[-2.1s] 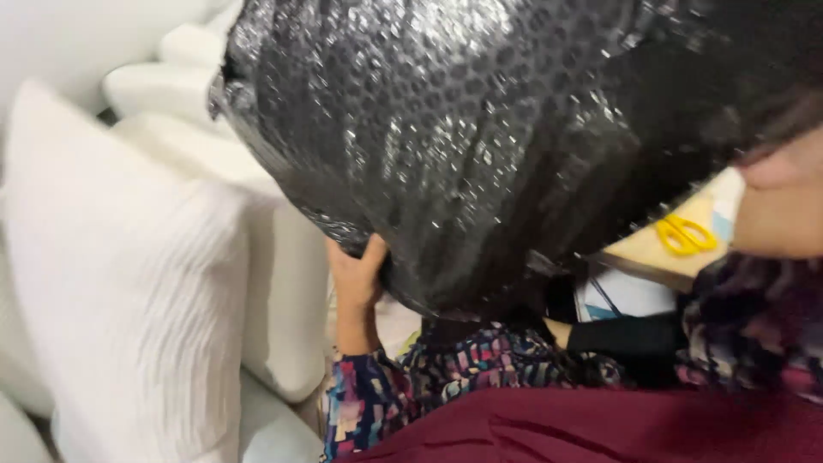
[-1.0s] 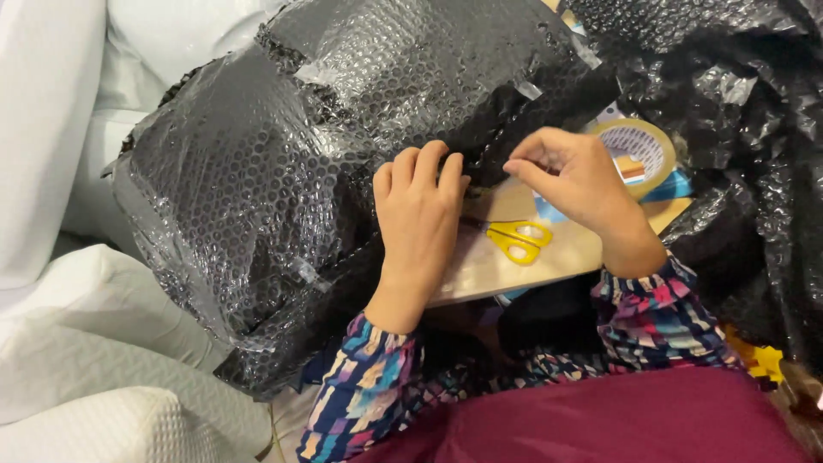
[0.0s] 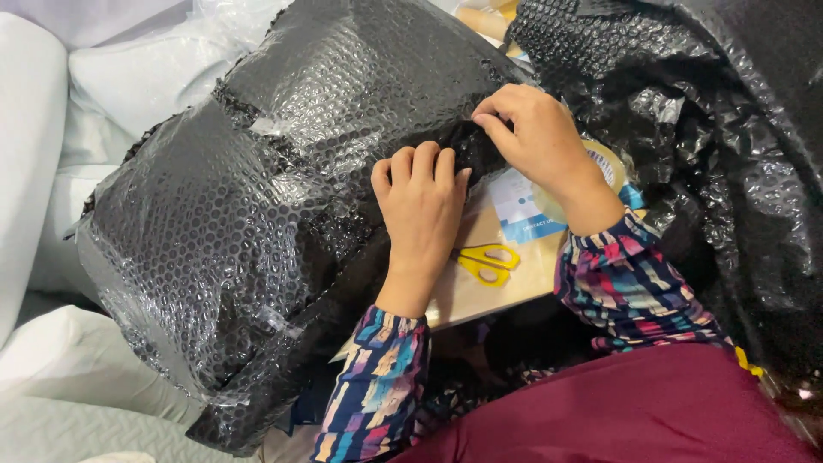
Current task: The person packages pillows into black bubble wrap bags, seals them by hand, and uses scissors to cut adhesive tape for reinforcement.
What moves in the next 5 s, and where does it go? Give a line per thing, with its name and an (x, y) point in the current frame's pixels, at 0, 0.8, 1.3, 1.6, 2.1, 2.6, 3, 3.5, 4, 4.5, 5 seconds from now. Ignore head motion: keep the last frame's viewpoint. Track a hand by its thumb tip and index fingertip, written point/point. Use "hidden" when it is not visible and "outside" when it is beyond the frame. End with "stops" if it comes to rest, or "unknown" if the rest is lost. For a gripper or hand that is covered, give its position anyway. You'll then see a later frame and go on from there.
pillow wrapped in black bubble wrap: (289, 199) (291, 186) (290, 186) (289, 186) (293, 185) (298, 181) stops
small piece of clear tape: (471, 117) (474, 126) (469, 126) (477, 107) (483, 90) (476, 83) (477, 72) (496, 98) (482, 99) (472, 111) (478, 114)
left hand: (461, 168)/(446, 165) (457, 150)/(445, 150) (458, 150)/(445, 152) (456, 151)/(444, 155) (454, 151)/(444, 157) (446, 150)/(449, 142) (464, 141)/(447, 149) (458, 131)/(442, 133) (460, 130)/(443, 132) (460, 129)/(443, 131) (459, 129)/(447, 125)
right hand: (479, 118)/(478, 122) (484, 120)/(481, 116) (468, 123)/(476, 125) (489, 99)/(487, 105) (506, 84)/(490, 81) (493, 79)/(482, 85) (491, 71)/(479, 79) (515, 95)/(506, 97) (494, 102)/(495, 104) (479, 118)/(485, 114) (488, 147)/(480, 130)

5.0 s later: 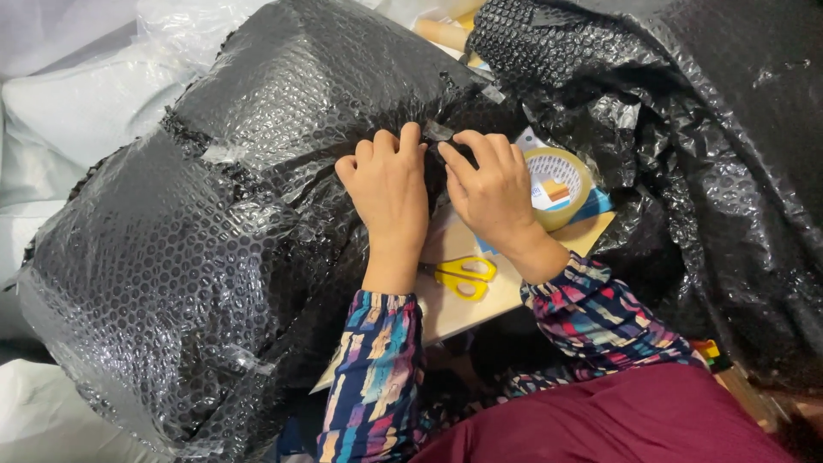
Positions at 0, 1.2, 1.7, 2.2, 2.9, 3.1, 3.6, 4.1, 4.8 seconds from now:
pillow wrapped in black bubble wrap: (251, 208) (249, 222) (248, 230) (244, 231) (228, 233) (224, 232) (230, 234) (210, 264) (228, 270)
left hand: (421, 147)/(407, 144) (433, 169)/(415, 159) (346, 268)/(311, 253) (350, 270)/(315, 251) (340, 283)/(269, 257) (342, 285)/(272, 257) (349, 290)/(279, 258) (251, 428)/(234, 427) outside
right hand: (451, 164)/(442, 147) (456, 155)/(427, 133) (395, 202)/(387, 195) (365, 241)/(354, 230) (258, 239)/(248, 211) (246, 220)/(227, 197) (232, 167)/(228, 168) (221, 316)/(212, 321) (190, 414)/(183, 418)

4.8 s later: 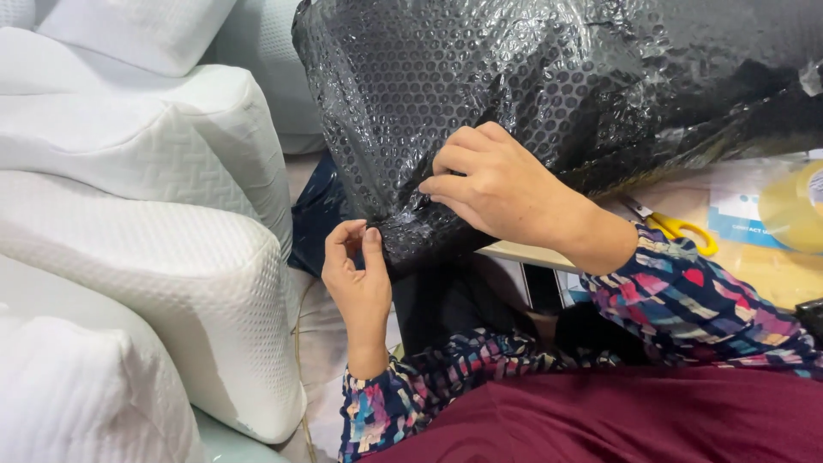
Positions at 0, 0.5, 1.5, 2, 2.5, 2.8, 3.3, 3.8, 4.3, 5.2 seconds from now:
pillow wrapped in black bubble wrap: (553, 84) (557, 76) (565, 67) (564, 70) (573, 69) (568, 73) (567, 68) (574, 65) (573, 68) (584, 63)
left hand: (370, 232)/(362, 224) (368, 234)/(373, 226) (562, 184)/(557, 165) (563, 163)/(555, 158) (604, 153)/(579, 148) (619, 151)/(612, 137) (620, 145)/(618, 133) (619, 152)/(603, 149) stops
right hand: (431, 191)/(427, 190) (466, 229)/(457, 217) (674, 133)/(675, 124) (670, 148)/(675, 136) (648, 149)/(652, 146) (687, 133)/(691, 128) (672, 141)/(677, 135) (639, 155)/(647, 150) (634, 151)/(638, 149) (634, 146)/(632, 141)

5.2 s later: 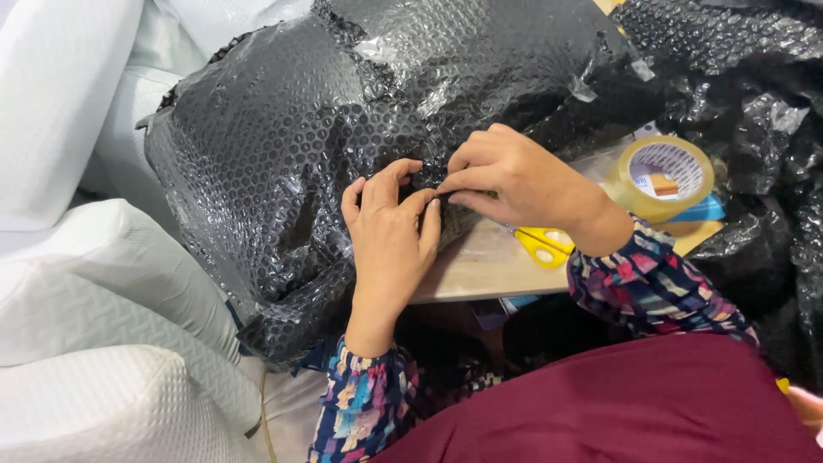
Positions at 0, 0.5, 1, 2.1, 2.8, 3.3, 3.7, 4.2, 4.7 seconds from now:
small piece of clear tape: hidden hidden (467, 170) (446, 194) (452, 197) (472, 171) stops
left hand: (437, 202)/(435, 201) (433, 197)/(432, 203) (426, 191)/(430, 195) (436, 200)/(433, 203) (436, 203)/(434, 203) (432, 203)/(435, 195) (438, 192)/(453, 200) (454, 186)/(445, 175) (460, 186)/(449, 183)
right hand: (450, 191)/(446, 187) (468, 177)/(470, 174) (485, 161)/(489, 164) (449, 198)/(455, 199) (463, 180)/(466, 188) (499, 161)/(493, 153) (504, 151)/(506, 150) (497, 155)/(501, 152) (487, 161)/(497, 154)

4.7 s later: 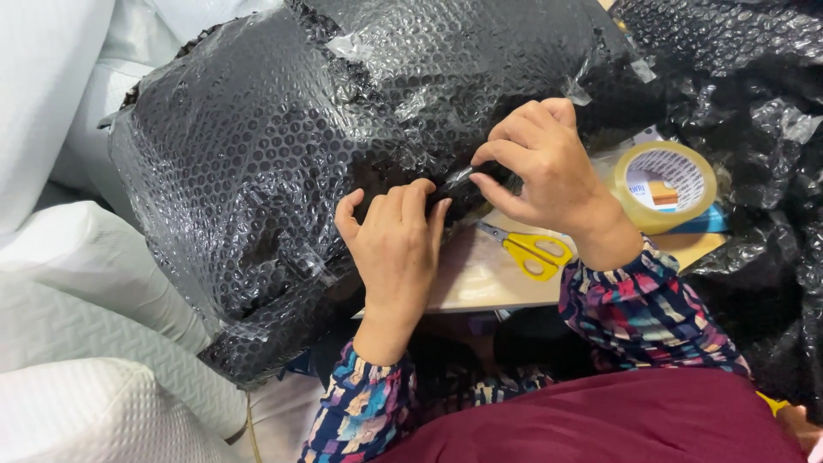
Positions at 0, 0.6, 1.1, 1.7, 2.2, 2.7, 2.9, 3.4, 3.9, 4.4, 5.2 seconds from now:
pillow wrapped in black bubble wrap: (358, 136) (357, 136) (356, 138) (355, 135) (358, 135) (354, 134) (356, 134) (349, 134) (343, 143) stops
small piece of clear tape: (458, 176) (450, 186) (448, 181) (452, 181) (441, 183) (448, 184) (457, 186) (450, 180) (469, 177) (467, 184) (472, 205)
left hand: (441, 196)/(429, 192) (439, 206)/(439, 182) (447, 200)/(438, 181) (443, 204)/(441, 197) (445, 214)/(442, 217) (445, 217)/(442, 215) (446, 217)/(443, 214) (445, 221)/(444, 208) (445, 215)/(442, 215) (447, 210)/(439, 219) (452, 209)/(443, 215)
right hand: (471, 169)/(481, 162) (456, 187)/(460, 180) (456, 175)/(454, 172) (459, 169)/(457, 173) (467, 171)/(448, 180) (462, 176)/(451, 180) (465, 174)/(457, 179) (451, 176)/(469, 173) (483, 178)/(480, 171) (469, 189)/(474, 190) (482, 208)/(479, 210)

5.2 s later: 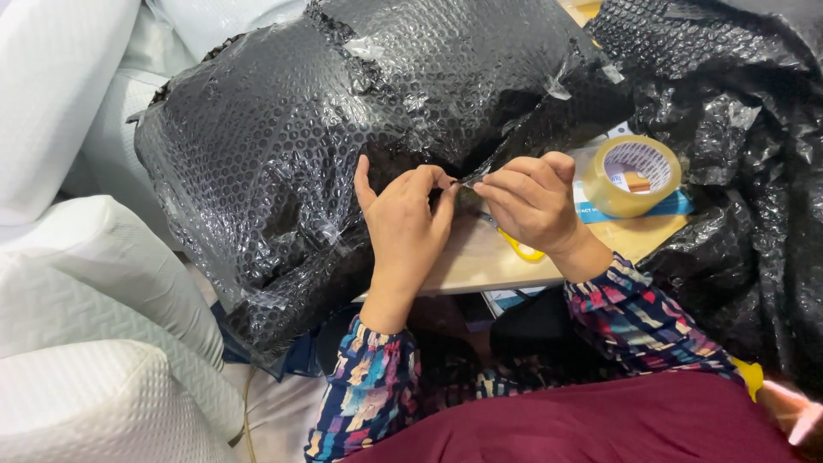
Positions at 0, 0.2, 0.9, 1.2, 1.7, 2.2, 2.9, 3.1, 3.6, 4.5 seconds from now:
small piece of clear tape: (471, 184) (473, 188) (475, 114) (449, 106) (459, 128) (450, 117) (450, 104) (451, 100) (442, 159) (439, 157)
left hand: (453, 186)/(446, 191) (455, 185)/(446, 188) (446, 170)/(439, 173) (445, 171)/(432, 168) (415, 188)/(421, 182) (414, 179)/(404, 175) (430, 174)/(415, 167) (430, 173)/(412, 167) (426, 173)/(410, 176) (427, 175)/(411, 179)
right hand: (479, 187)/(477, 188) (483, 191)/(483, 191) (472, 167)/(481, 123) (458, 159)/(455, 112) (461, 160)/(461, 136) (447, 147)/(451, 118) (451, 141)/(452, 106) (452, 148)/(456, 106) (462, 152)/(462, 151) (450, 154)/(465, 157)

